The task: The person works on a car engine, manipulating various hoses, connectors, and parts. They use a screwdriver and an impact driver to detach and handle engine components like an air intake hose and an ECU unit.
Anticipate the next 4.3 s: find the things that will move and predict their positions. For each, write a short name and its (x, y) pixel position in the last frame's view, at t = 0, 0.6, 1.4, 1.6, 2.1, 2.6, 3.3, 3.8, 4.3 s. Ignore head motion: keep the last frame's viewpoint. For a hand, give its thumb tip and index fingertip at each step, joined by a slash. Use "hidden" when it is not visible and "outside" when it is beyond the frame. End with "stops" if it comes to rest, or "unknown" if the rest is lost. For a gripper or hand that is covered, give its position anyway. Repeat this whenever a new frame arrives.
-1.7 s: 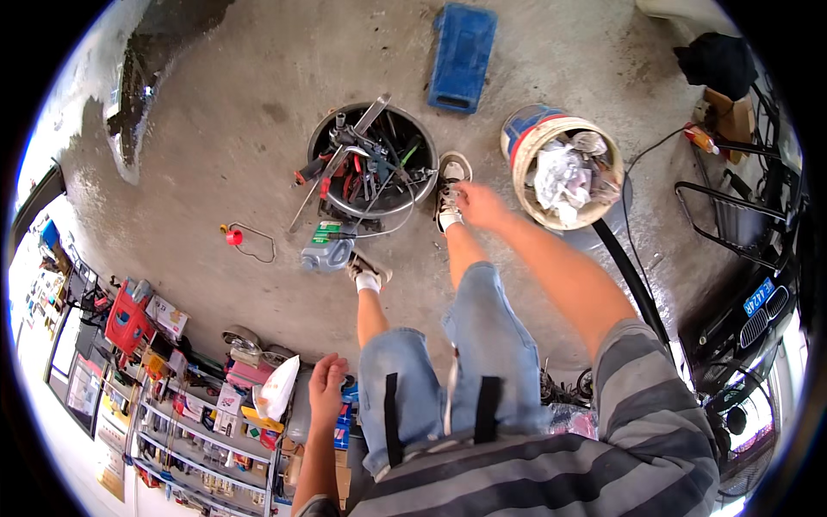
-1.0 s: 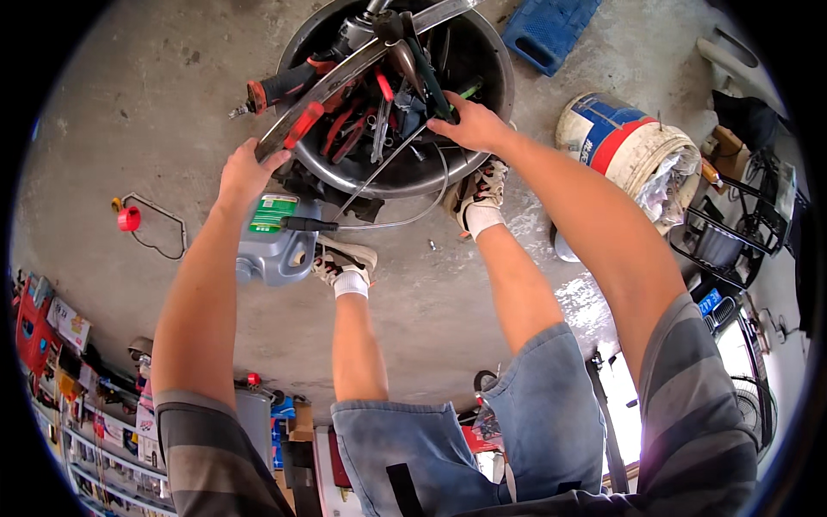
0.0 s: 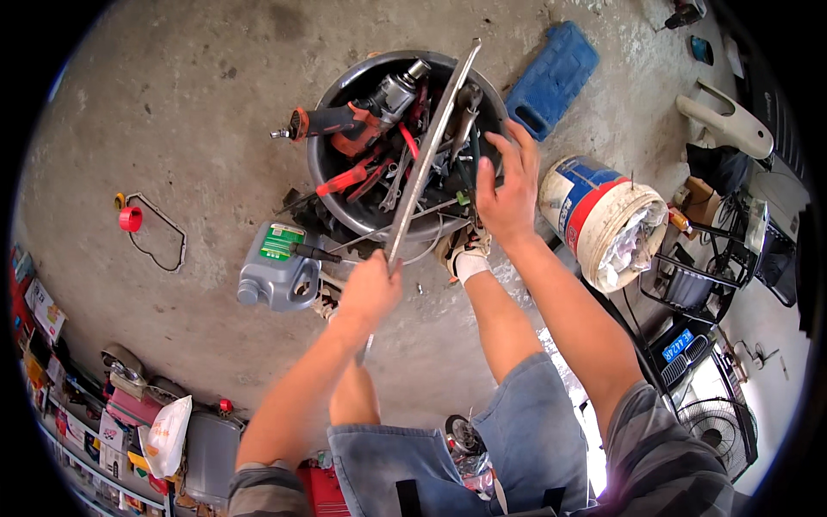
orange and black impact driver: (362, 120) (362, 120) (364, 121) (331, 176) (240, 171) (246, 164) (164, 379) hidden hidden
small blue-handled screwdriver: hidden hidden hidden hidden hidden hidden (484, 466) outside outside
left hand: (399, 263)/(382, 269) (397, 255)/(384, 252) (347, 160)/(333, 152) (321, 240)/(298, 250) (249, 197)/(238, 218) (250, 187)/(248, 203) (416, 516)/(415, 494) outside outside
right hand: (479, 162)/(484, 139) (450, 152)/(452, 147) (395, 128)/(380, 103) (439, 144)/(424, 125) (394, 166)/(395, 158) (381, 137)/(385, 137) (462, 491)/(460, 473) outside outside

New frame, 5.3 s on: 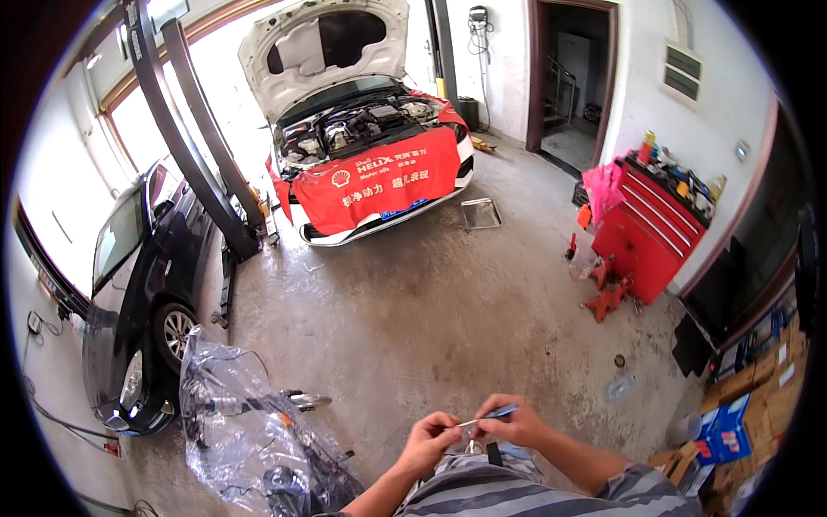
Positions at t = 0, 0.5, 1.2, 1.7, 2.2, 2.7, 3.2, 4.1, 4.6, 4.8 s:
small blue-handled screwdriver: (486, 416) (435, 228) (402, 146) (380, 122) (366, 114) (365, 118) (364, 117) (367, 118) (357, 119) (356, 119)
left hand: (460, 431)/(453, 430) (414, 237)/(406, 236) (393, 147)/(393, 149) (376, 123)/(378, 125) (371, 117)/(368, 116) (373, 119)/(369, 118) (367, 117)/(360, 116) (369, 114)/(364, 115) (357, 119)/(357, 121) (354, 119)/(354, 120)
right hand: (484, 423)/(481, 420) (431, 228)/(431, 230) (404, 145)/(403, 149) (381, 120)/(380, 122) (367, 113)/(368, 116) (367, 118)/(369, 118) (365, 118)/(368, 118) (367, 118)/(370, 120) (364, 114)/(365, 116) (366, 114)/(365, 114)

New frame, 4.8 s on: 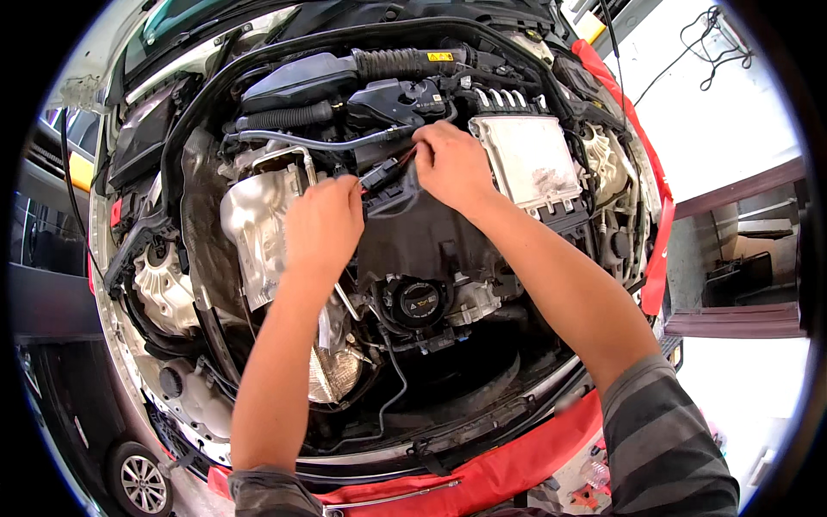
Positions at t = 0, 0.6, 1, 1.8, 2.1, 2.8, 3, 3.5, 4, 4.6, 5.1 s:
small blue-handled screwdriver: (362, 191) (364, 161) (371, 163) (367, 153) (366, 164) (375, 163) (375, 166) (375, 167) (362, 188) (374, 181) (378, 184)
left hand: (355, 188)/(353, 189) (353, 162)/(348, 167) (356, 164)/(352, 174) (362, 155)/(351, 164) (359, 168)/(351, 173) (362, 164)/(356, 172) (363, 171)/(357, 177) (366, 180)/(367, 186) (352, 193)/(349, 201) (366, 186)/(368, 197) (375, 195)/(379, 205)
right hand: (423, 149)/(420, 145) (440, 146)/(438, 131) (439, 147)/(437, 133) (441, 145)/(440, 129) (437, 147)/(436, 132) (426, 151)/(422, 137) (428, 151)/(423, 137) (433, 144)/(436, 126) (416, 163)/(404, 156) (419, 164)/(403, 158) (413, 157)/(419, 147)

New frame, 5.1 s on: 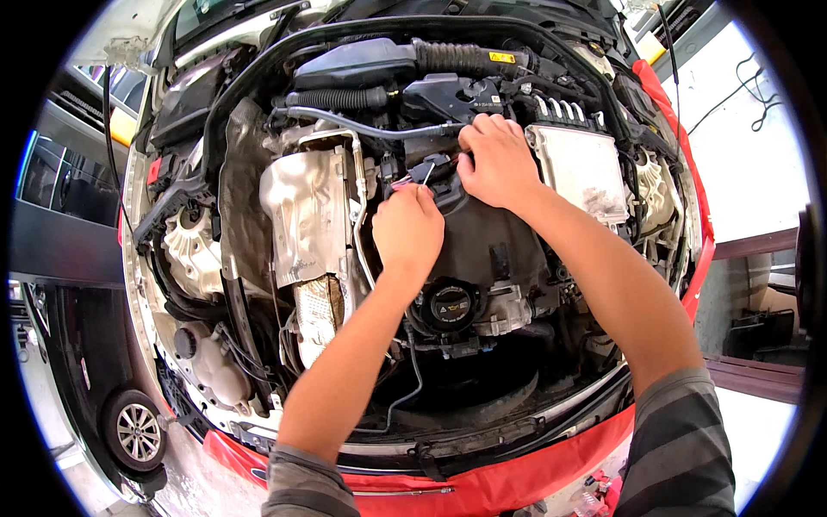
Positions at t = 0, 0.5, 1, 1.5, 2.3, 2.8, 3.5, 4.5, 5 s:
small blue-handled screwdriver: (425, 181) (423, 183) (431, 152) (429, 144) (417, 150) (420, 148) (442, 149) (453, 149) (533, 366)
black electrical connector with cable: (442, 163) (438, 164) (533, 152) (634, 124) (731, 110) (674, 170) hidden hidden hidden
left hand: (421, 192)/(424, 203) (422, 195)/(418, 204) (439, 181)/(419, 175) (435, 171)/(415, 167) (423, 172)/(410, 174) (422, 168)/(408, 168) (455, 171)/(449, 177) (465, 166)/(457, 170) (537, 376)/(531, 384)
right hand: (464, 159)/(472, 149) (469, 141)/(482, 146) (537, 155)/(541, 147) (594, 85)/(568, 91) (725, 115)/(717, 117) (656, 170)/(659, 176) (563, 85)/(566, 88) (638, 152)/(636, 132) outside

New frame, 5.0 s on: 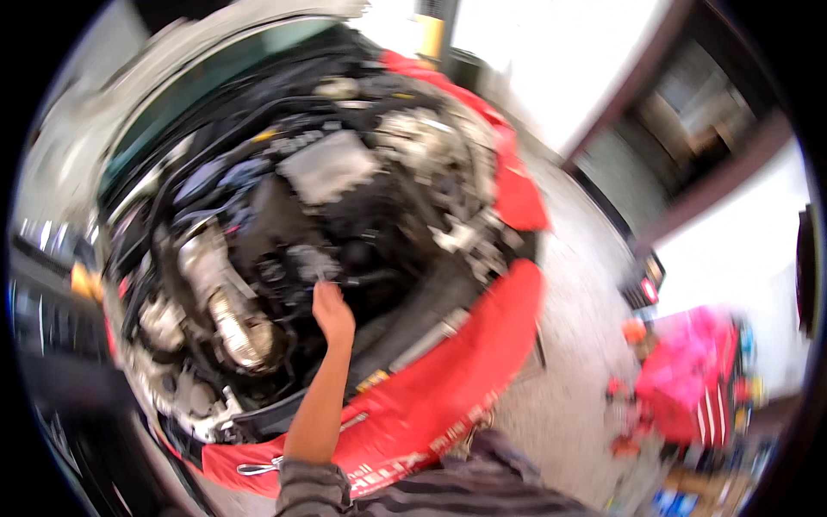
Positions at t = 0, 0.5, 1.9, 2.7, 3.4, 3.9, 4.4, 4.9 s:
small blue-handled screwdriver: (320, 278) (471, 337) (478, 239) (356, 105) (291, 134) (296, 126) stops
left hand: (327, 282)/(334, 292) (476, 341)/(472, 347) (480, 231)/(484, 229) (360, 102)/(365, 103) (300, 132)/(300, 137) (306, 128)/(308, 130) stops
right hand: (559, 465)/(560, 460) (600, 476)/(600, 472) (522, 112)/(516, 111) (356, 81)/(348, 84) (256, 174)/(252, 170) (257, 170)/(252, 166) (260, 158)/(253, 161) (256, 152)/(252, 156)

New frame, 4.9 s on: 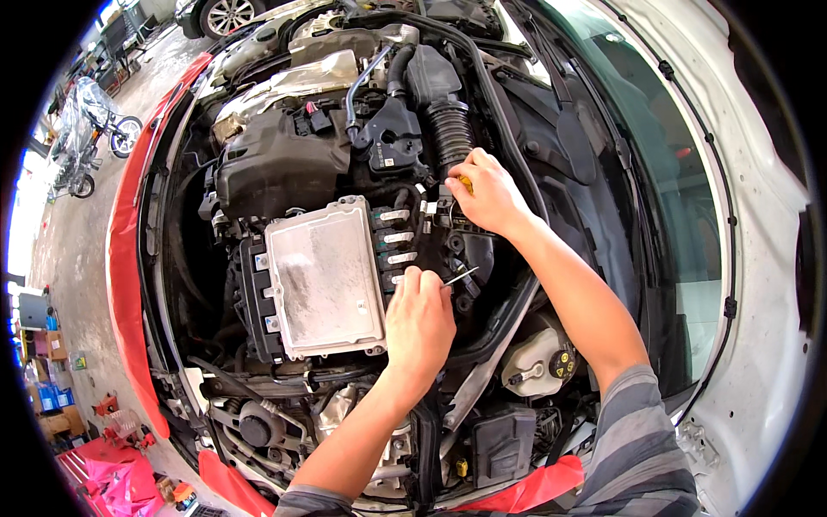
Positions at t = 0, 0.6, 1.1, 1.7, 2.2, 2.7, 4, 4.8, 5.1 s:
small blue-handled screwdriver: (455, 279) (442, 190) (444, 189) (437, 189) (438, 198) (443, 194) outside (150, 480) (135, 391)
left hand: (446, 286)/(434, 290) (432, 196)/(437, 187) (430, 196)/(432, 191) (425, 198)/(428, 191) (454, 220)/(439, 193) (434, 213)/(441, 189) outside (130, 476)/(121, 458) (117, 452)/(118, 450)
right hand: (447, 184)/(452, 178) (443, 202)/(452, 186) (441, 201)/(450, 187) (438, 203)/(445, 190) (515, 197)/(507, 180) (520, 210)/(507, 183) (497, 239)/(517, 215) (151, 484)/(151, 482) (132, 390)/(134, 389)

